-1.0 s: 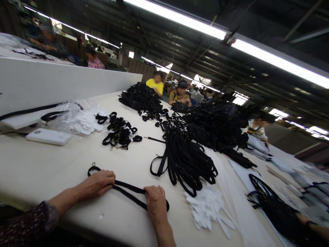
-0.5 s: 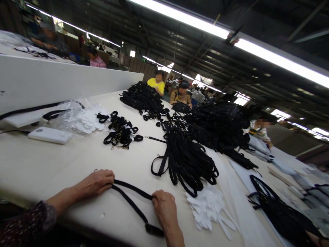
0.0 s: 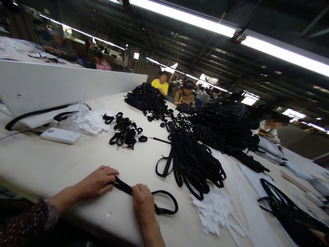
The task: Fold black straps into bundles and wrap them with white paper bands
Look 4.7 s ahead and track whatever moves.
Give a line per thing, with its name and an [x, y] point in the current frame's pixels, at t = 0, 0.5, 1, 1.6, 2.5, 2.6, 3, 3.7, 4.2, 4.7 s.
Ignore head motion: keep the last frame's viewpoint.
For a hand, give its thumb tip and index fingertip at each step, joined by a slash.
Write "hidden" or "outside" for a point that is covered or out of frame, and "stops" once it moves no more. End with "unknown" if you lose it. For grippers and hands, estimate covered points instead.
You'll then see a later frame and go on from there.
black strap with metal clasps: [130, 191] [132, 193] [132, 195] [135, 198] [137, 198] [137, 197] [134, 199] [134, 201] [134, 200] [140, 201]
left hand: [111, 184]/[114, 185] [102, 180]/[104, 181] [103, 176]/[102, 178] [104, 172]/[104, 174] [107, 169]/[107, 169] [107, 168]/[108, 169] [107, 167]/[108, 167] [116, 177]/[128, 170] [128, 196]/[134, 192] [128, 195]/[132, 195]
right hand: [136, 191]/[132, 192] [137, 192]/[133, 191] [135, 201]/[134, 197] [138, 202]/[137, 198] [143, 198]/[138, 193] [145, 198]/[139, 194] [134, 204]/[136, 203] [141, 204]/[139, 206] [147, 205]/[141, 207] [165, 205]/[161, 200]

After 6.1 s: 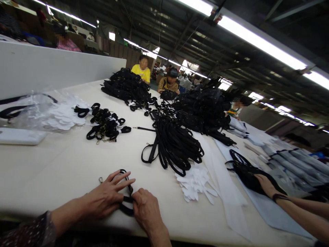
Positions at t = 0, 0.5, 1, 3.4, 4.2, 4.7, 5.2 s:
black strap with metal clasps: [127, 199] [129, 200] [117, 198] hidden [111, 175] [127, 188] [127, 190]
white paper band: hidden hidden hidden hidden [209, 200] [171, 193] [126, 184]
left hand: [118, 202]/[122, 205] [121, 202]/[122, 203] [110, 201]/[122, 193] unknown
right hand: [139, 201]/[135, 202] [138, 202]/[136, 194] [127, 197]/[123, 190] [213, 204]/[211, 199] [214, 186]/[210, 184] [134, 188]/[148, 162] [131, 191]/[128, 193]

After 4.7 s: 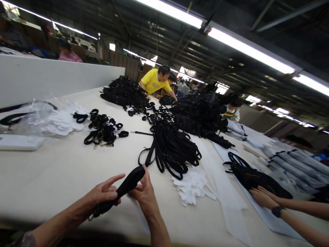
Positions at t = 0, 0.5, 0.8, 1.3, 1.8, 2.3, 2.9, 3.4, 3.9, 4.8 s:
black strap with metal clasps: [121, 190] [121, 192] [121, 189] [120, 190] [116, 196] [116, 192] [114, 195] [113, 196] stops
white paper band: [166, 195] [121, 186] [122, 193] [117, 200] [117, 199] [118, 194] [119, 194] [117, 194] [118, 191] [116, 193]
left hand: [118, 192]/[125, 175] [120, 195]/[125, 190] [119, 192]/[123, 191] [111, 193]/[119, 187] [112, 198]/[120, 194] [112, 195]/[121, 182] [112, 196]/[121, 183] [112, 197]/[121, 183] [111, 197]/[121, 182] [110, 196]/[119, 178]
right hand: [128, 190]/[143, 164] [126, 193]/[123, 196] [125, 193]/[125, 190] [122, 203]/[115, 199] [120, 201]/[116, 199] [119, 190]/[118, 197] [120, 191]/[118, 197] [119, 189]/[117, 190] [117, 191]/[119, 186] [117, 184]/[119, 191]

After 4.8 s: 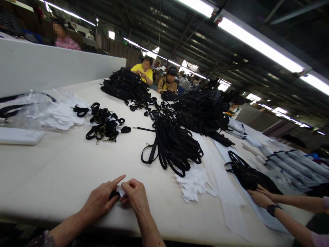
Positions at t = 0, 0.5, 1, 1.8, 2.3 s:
black strap with metal clasps: [116, 193] [117, 193] [118, 194] [122, 193] [127, 183]
left hand: [115, 193]/[123, 176] [115, 194]/[124, 178] [115, 193]/[126, 180] [119, 194]/[126, 187] [122, 188]/[128, 188]
right hand: [122, 182]/[123, 188] [120, 190]/[123, 188] [123, 185]/[121, 185] [132, 187]/[130, 189] [128, 202]/[122, 205]

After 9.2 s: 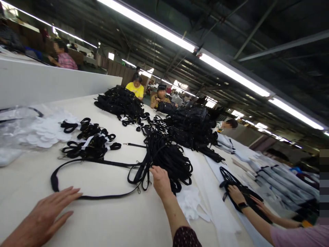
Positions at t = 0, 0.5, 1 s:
black strap with metal clasps: [98, 178] [95, 179] [88, 195]
left hand: [74, 211]/[84, 193] [71, 200]/[77, 198] [67, 215]/[82, 195]
right hand: [156, 175]/[149, 170] [153, 170]/[151, 172] [125, 230]/[123, 233]

